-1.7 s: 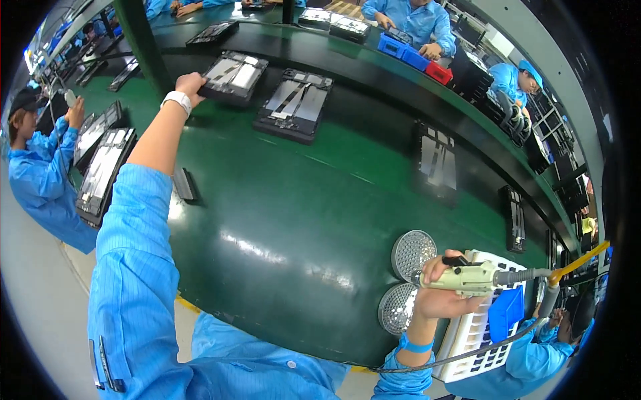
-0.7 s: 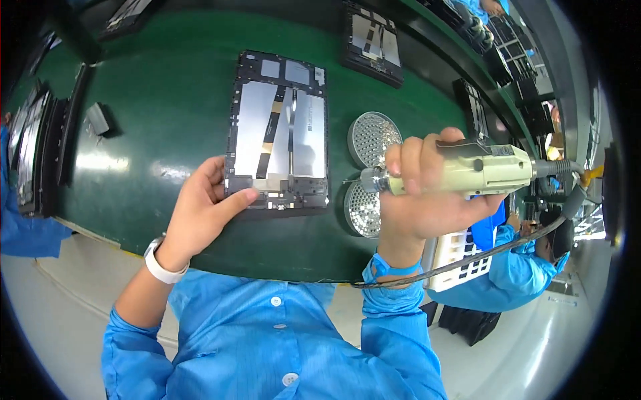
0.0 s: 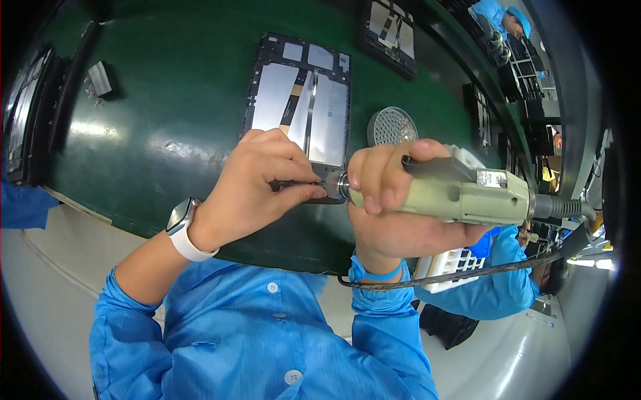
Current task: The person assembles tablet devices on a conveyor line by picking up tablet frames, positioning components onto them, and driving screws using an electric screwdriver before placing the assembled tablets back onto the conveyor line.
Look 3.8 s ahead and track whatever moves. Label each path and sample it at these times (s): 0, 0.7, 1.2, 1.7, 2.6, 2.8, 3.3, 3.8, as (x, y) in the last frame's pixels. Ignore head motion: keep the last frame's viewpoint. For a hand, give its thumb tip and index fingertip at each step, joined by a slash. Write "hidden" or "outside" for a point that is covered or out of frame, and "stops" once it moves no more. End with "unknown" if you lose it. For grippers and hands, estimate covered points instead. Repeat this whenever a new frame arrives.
pale green electric screwdriver: (456, 192) (448, 195) (423, 178) (472, 177) (498, 163) (470, 143) (461, 140) (483, 169)
black tablet frame with silver panel: (301, 115) (301, 115) (301, 115) (301, 115) (301, 115) (301, 115) (294, 128) (296, 171)
left hand: (309, 192)/(311, 183) (302, 201)/(312, 172) (274, 207)/(293, 146) (279, 207)/(291, 154) (385, 217)/(390, 212) (353, 184)/(362, 180) (296, 67)/(291, 42) (169, 103)/(185, 68)
right hand: (498, 236)/(423, 141) (497, 240)/(409, 148) (483, 217)/(374, 125) (503, 218)/(454, 133) (524, 193)/(483, 126) (500, 172)/(448, 113) (493, 166)/(437, 113) (505, 189)/(465, 128)

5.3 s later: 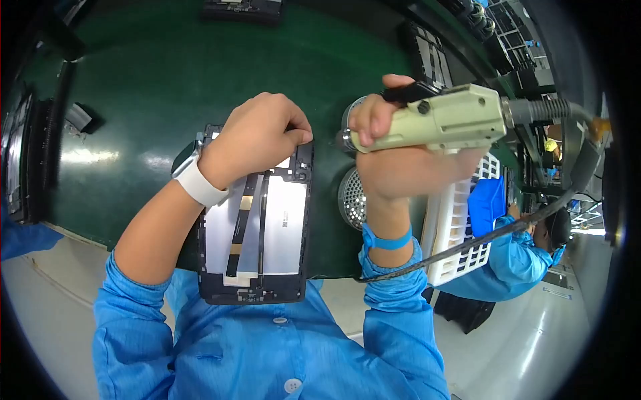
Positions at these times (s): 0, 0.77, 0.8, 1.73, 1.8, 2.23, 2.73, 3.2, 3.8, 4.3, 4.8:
pale green electric screwdriver: (436, 122) (409, 119) (405, 118) (449, 110) (448, 109) (463, 132) (409, 137) (394, 141) (476, 171) (473, 174) (478, 168)
black tablet frame with silver panel: (255, 215) (259, 213) (259, 212) (259, 212) (259, 212) (260, 213) (265, 214) (261, 214) (215, 95) outside outside
black tablet frame with silver panel: (243, 8) (243, 8) (243, 8) (243, 8) (243, 8) (243, 8) (243, 8) (243, 8) (243, 8) (243, 8) outside
right hand: (489, 146)/(390, 77) (459, 142)/(358, 89) (456, 138)/(359, 86) (482, 129)/(443, 81) (484, 132)/(429, 84) (508, 174)/(435, 84) (474, 165)/(355, 98) (465, 172)/(346, 113) (505, 194)/(463, 136) (498, 202)/(462, 144) (501, 199)/(464, 136)

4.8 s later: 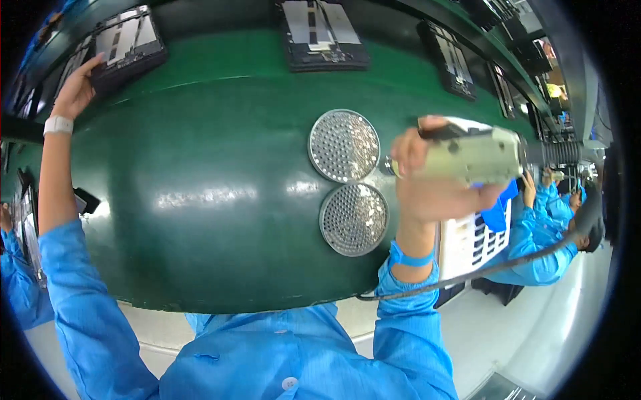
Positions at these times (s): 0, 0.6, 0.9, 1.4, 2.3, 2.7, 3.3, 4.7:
pale green electric screwdriver: (463, 157) (416, 157) (406, 159) (406, 163) (437, 156) (445, 160) (431, 158) (444, 116)
black tablet frame with silver panel: (125, 45) (236, 191) (236, 191) (236, 191) (237, 180) (241, 182) (249, 247) (249, 254)
left hand: (100, 55)/(105, 60) (167, 227)/(165, 204) (90, 196)/(86, 174) (89, 189)/(88, 175) (267, 91)/(263, 82) (271, 88)/(267, 86) (280, 161)/(278, 155) (275, 170)/(276, 162)
right hand: (507, 190)/(431, 119) (469, 179)/(370, 127) (466, 184)/(363, 131) (465, 195)/(360, 134) (486, 191)/(394, 126) (492, 184)/(406, 122) (505, 184)/(362, 108) (497, 141)/(411, 82)

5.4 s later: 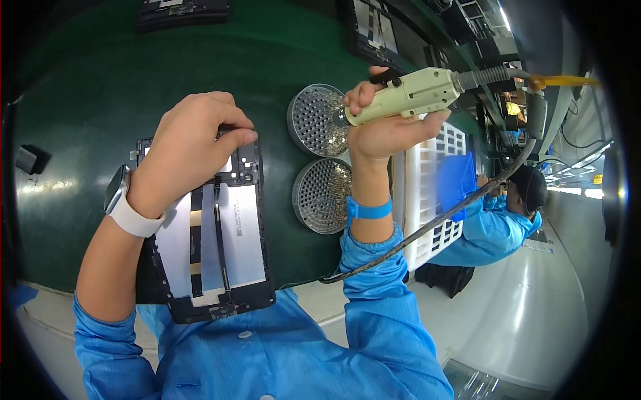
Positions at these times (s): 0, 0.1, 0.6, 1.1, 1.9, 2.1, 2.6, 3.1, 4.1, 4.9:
pale green electric screwdriver: (406, 97) (406, 96) (403, 94) (381, 90) (411, 94) (451, 168) (407, 186) (428, 189) (337, 145) (428, 115)
black tablet frame with silver panel: (208, 230) (208, 230) (205, 229) (214, 223) (224, 236) (213, 220) (225, 116) (221, 123) (217, 111) outside
round perforated metal screw tray: (324, 196) (324, 196) (324, 196) (324, 196) (324, 196) (324, 196) (324, 196) (324, 196) hidden (335, 204)
right hand: (449, 119)/(379, 71) (448, 118)/(381, 69) (449, 118)/(385, 66) (434, 114)/(310, 57) (471, 147)/(366, 62) (485, 206)/(434, 120) (449, 221)/(378, 162) (469, 223)/(395, 153) (404, 170)/(236, 135) (325, 237)/(373, 167)

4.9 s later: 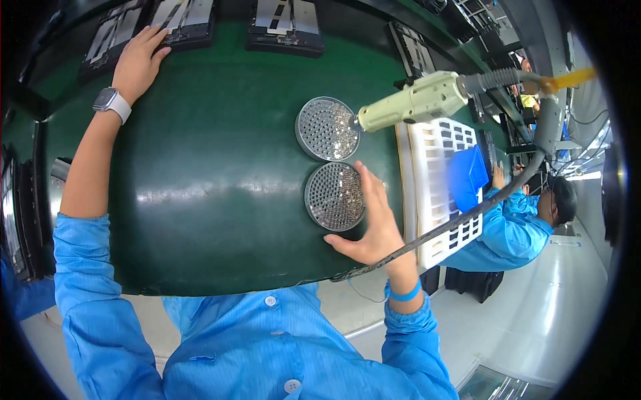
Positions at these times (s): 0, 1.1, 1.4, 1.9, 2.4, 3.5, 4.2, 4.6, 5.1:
pale green electric screwdriver: (413, 102) (413, 102) (413, 102) (434, 116) (404, 177) (341, 167) (447, 141) (414, 146) (408, 138)
black tablet frame with silver panel: (183, 20) (115, 33) stops
black tablet frame with silver panel: (112, 38) (93, 41) (107, 73) (237, 148) (242, 148) (245, 144) (252, 148) stops
round perforated metal screw tray: (335, 197) (339, 210) (333, 204) (340, 206) stops
left hand: (162, 49)/(162, 29) (67, 53)/(70, 55) (65, 102)/(70, 88) (216, 202)/(194, 153) (229, 224)/(211, 184) (237, 223)/(220, 181) (82, 173)/(85, 151) (70, 174)/(73, 155) (72, 171)/(74, 156)
right hand: (333, 233)/(369, 159) (320, 240)/(367, 185) (309, 229)/(365, 180) (384, 109)/(403, 86) (360, 166)/(362, 151) (256, 180)/(255, 157) (391, 124)/(394, 107) (366, 133)/(375, 122) (350, 130)/(360, 121)

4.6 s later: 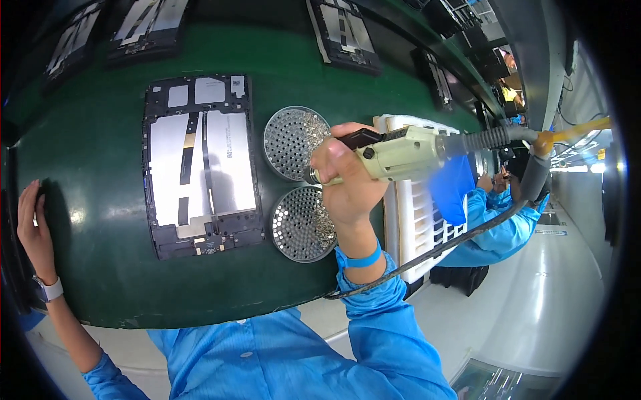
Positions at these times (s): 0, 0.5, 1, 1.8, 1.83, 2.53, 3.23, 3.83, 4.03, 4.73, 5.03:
pale green electric screwdriver: (391, 158) (382, 149) (378, 146) (408, 162) (411, 161) (347, 116) (416, 143) (388, 151) (383, 150) (349, 156) (330, 154)
black tablet frame with silver panel: (202, 165) (202, 165) (202, 165) (210, 164) (211, 162) (216, 252) (204, 262) (210, 259) (207, 260) (214, 254) (201, 259)
left hand: (34, 202)/(34, 182) (34, 201)/(34, 184) (33, 201)/(31, 184) (247, 83)/(240, 74) (248, 82)/(241, 75) (236, 164)/(234, 162) (227, 169)/(225, 167) (230, 172)/(232, 168) (226, 172)/(227, 168) (237, 167)/(237, 164) (217, 175)/(210, 168)
right hand: (329, 146)/(341, 131) (309, 142)/(323, 130) (305, 144)/(319, 132) (360, 146)/(369, 129) (361, 146)/(369, 128) (260, 116)/(267, 104) (323, 129)/(336, 109) (320, 144)/(334, 131) (311, 144)/(327, 130) (246, 165)/(255, 137) (229, 170)/(241, 143)

